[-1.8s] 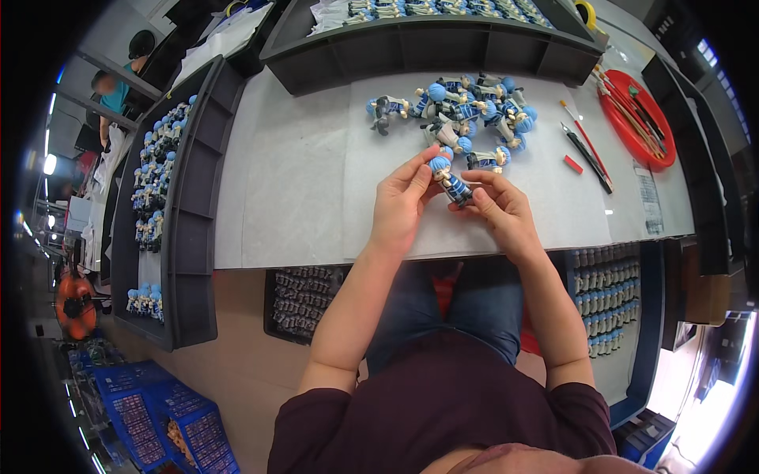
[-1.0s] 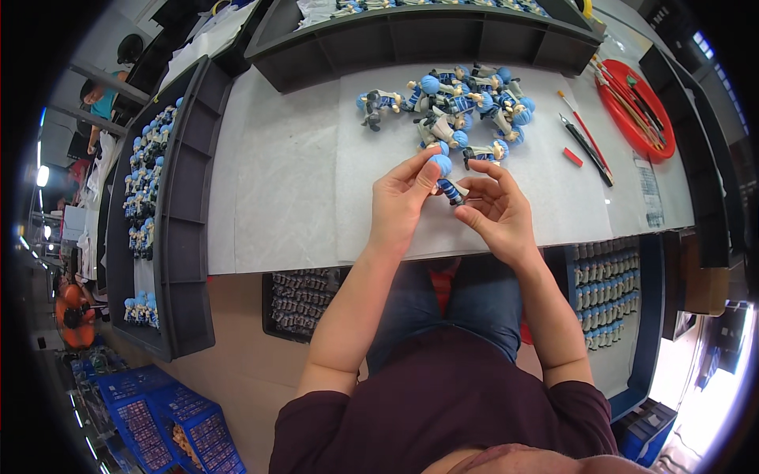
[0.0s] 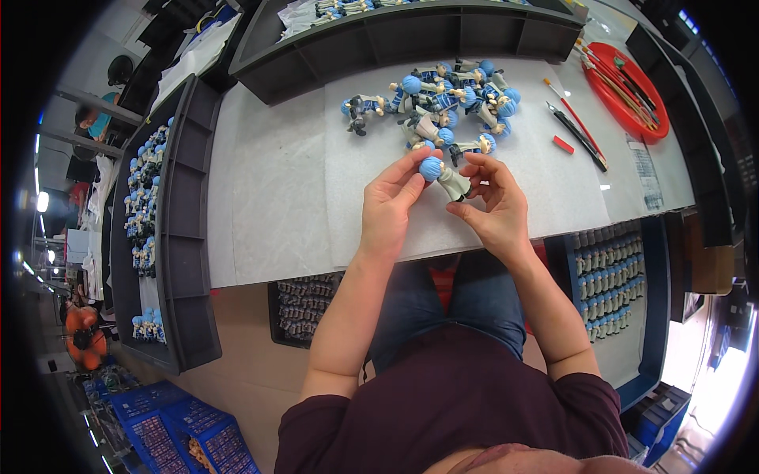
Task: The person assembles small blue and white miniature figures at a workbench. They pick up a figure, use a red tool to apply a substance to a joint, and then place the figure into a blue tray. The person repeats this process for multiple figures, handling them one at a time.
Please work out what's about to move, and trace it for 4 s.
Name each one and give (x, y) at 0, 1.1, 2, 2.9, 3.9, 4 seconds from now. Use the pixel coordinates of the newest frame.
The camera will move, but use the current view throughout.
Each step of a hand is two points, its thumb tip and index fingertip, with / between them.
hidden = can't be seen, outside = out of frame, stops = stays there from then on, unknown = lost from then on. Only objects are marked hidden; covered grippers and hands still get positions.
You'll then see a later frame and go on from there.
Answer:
blue-haired miniature figure: (447, 178) (438, 183) (452, 180) (448, 176) (633, 236) (656, 266)
left hand: (423, 173)/(428, 147) (421, 165)/(425, 152) (431, 164)/(436, 154) (435, 185)/(431, 154) (403, 193)/(411, 168) (406, 191)/(414, 167)
right hand: (450, 209)/(465, 157) (453, 202)/(466, 161) (482, 176)/(469, 165) (463, 199)/(478, 153) (628, 246)/(642, 239) (650, 274)/(659, 272)

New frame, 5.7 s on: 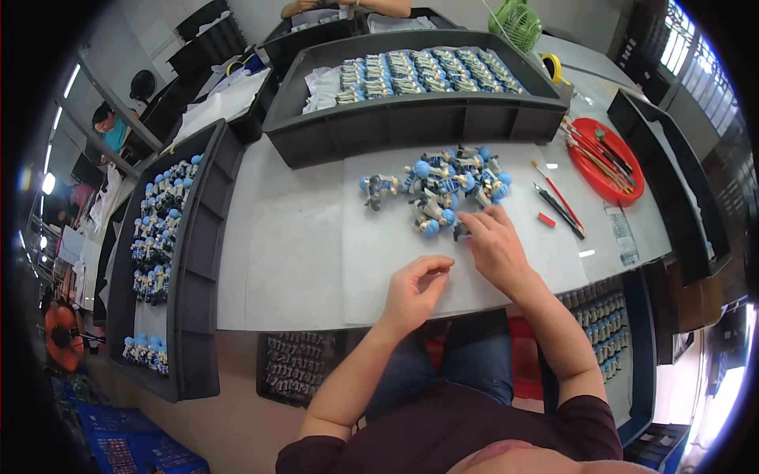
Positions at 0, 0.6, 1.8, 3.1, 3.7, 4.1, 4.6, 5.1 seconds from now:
blue-haired miniature figure: (463, 228) (433, 256) stops
left hand: (444, 277)/(449, 263) (412, 246)/(417, 231) (405, 244)/(406, 232) (404, 239)/(412, 232) (413, 250)/(412, 229) (419, 255)/(415, 231) (414, 258)/(410, 227) (416, 264)/(414, 239)
right hand: (475, 240)/(462, 209) (443, 266)/(443, 248) (434, 275)/(436, 251) (431, 276)/(433, 249) (438, 273)/(449, 233) (437, 278)/(449, 234) (449, 276)/(444, 236) (440, 273)/(443, 242)

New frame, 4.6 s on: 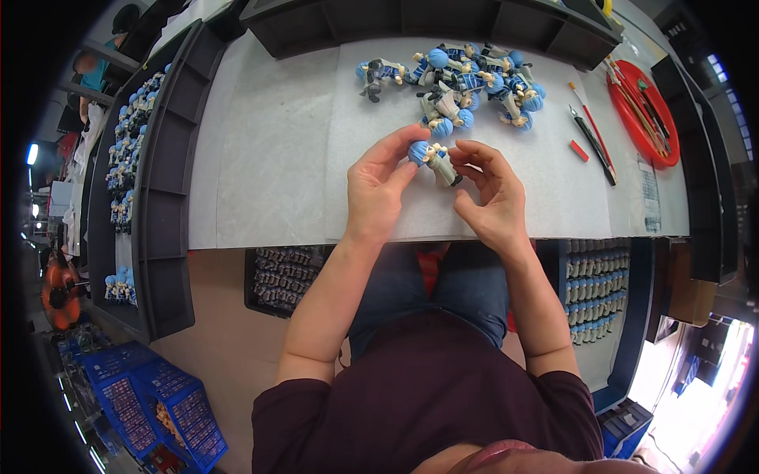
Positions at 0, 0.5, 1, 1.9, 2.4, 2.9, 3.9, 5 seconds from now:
blue-haired miniature figure: (435, 161) (436, 161) (501, 186) (501, 194) stops
small red block tool: (579, 150) (579, 150) (584, 145) (525, 196) (522, 207) hidden hidden hidden
left hand: (418, 163)/(416, 125) (419, 171)/(420, 139) (492, 209)/(495, 176) (497, 216)/(494, 184) (498, 218)/(497, 190) stops
right hand: (459, 191)/(459, 141) (448, 186)/(457, 148) (582, 155)/(586, 142) (530, 192)/(533, 181) (508, 193)/(528, 189) (515, 189)/(532, 193) stops

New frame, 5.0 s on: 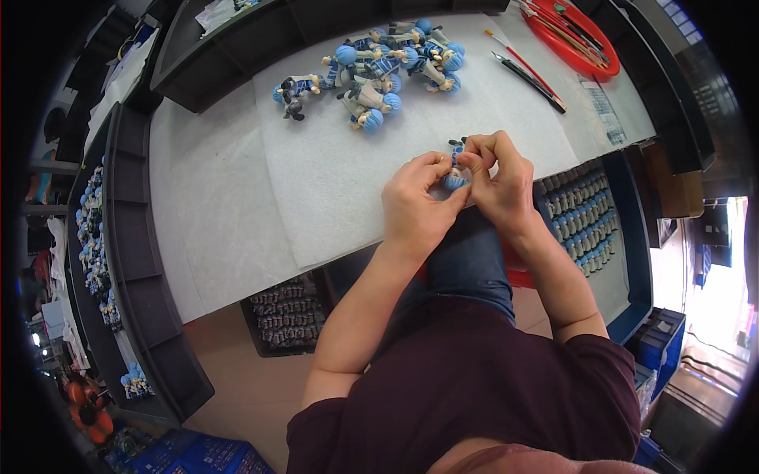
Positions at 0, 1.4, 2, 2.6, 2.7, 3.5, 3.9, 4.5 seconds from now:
small red block tool: hidden (457, 170) hidden hidden hidden (475, 143) hidden hidden
right hand: (472, 153)/(482, 154) (468, 153)/(484, 157) (468, 146)/(484, 150) (470, 143)/(486, 147) (470, 146)/(486, 149) (478, 141)/(494, 145) (464, 152)/(479, 156) (470, 147)/(490, 154)

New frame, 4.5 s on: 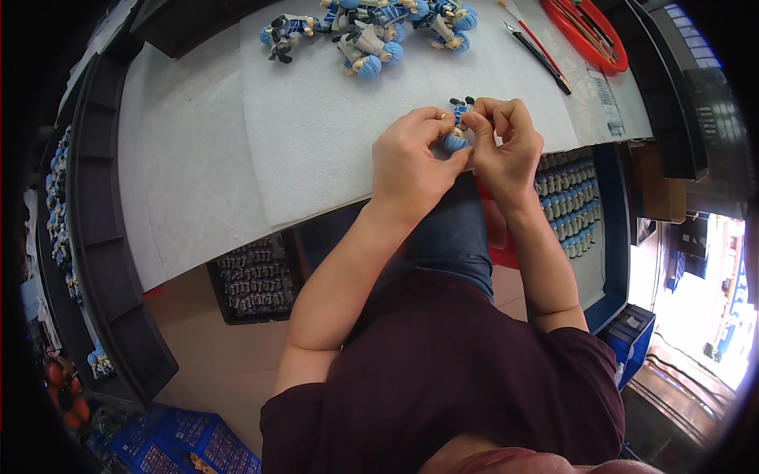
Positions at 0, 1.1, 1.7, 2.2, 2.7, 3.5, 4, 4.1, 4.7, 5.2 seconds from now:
small red block tool: hidden hidden (483, 117) (472, 106) (464, 108) (463, 102) (460, 110) (457, 107) stops
left hand: (465, 148)/(452, 121) (465, 150)/(452, 123) (452, 142)/(447, 111) (445, 130)/(442, 101) (446, 132)/(444, 103) (450, 128)/(445, 104) stops
right hand: (473, 110)/(494, 120) (473, 113)/(492, 123) (492, 112)/(519, 120) (479, 112)/(490, 108) (480, 129)/(471, 106) (475, 125)/(472, 103) (474, 126)/(470, 112) (473, 124)/(469, 110) stops

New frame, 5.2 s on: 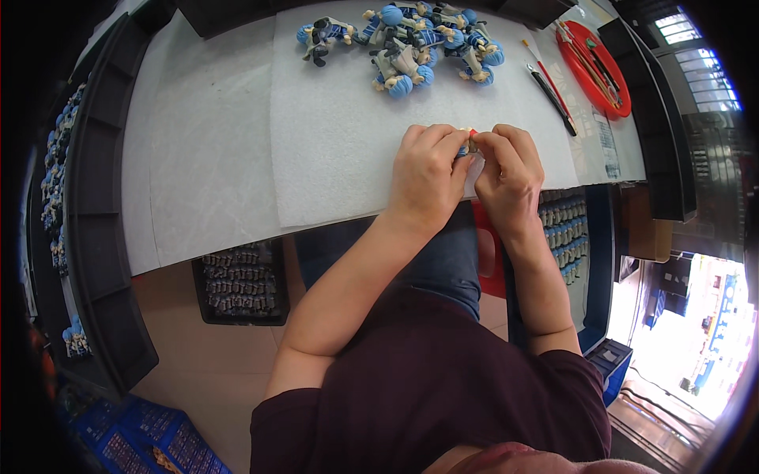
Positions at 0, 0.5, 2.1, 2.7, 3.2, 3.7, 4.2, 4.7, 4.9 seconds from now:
blue-haired miniature figure: (466, 146) (476, 151) (460, 153) (462, 150) (463, 154) (472, 154) (477, 155) (606, 270) (583, 282)
small red block tool: (473, 134) (497, 179) (473, 147) hidden hidden (536, 105) (539, 113) stops
left hand: (470, 159)/(468, 136) (465, 162)/(465, 141) (466, 161)/(465, 140) (466, 160)/(466, 139) (467, 163)/(468, 142) (459, 164)/(462, 138) (456, 168)/(454, 135) (439, 150)/(437, 127) (432, 149)/(431, 127)
right hand: (491, 156)/(485, 140) (511, 188)/(508, 178) (489, 166)/(481, 146) (488, 167)/(480, 147) (489, 167)/(482, 149) (537, 119)/(544, 104) (489, 176)/(499, 149) (603, 273)/(604, 273) (582, 283)/(584, 287)

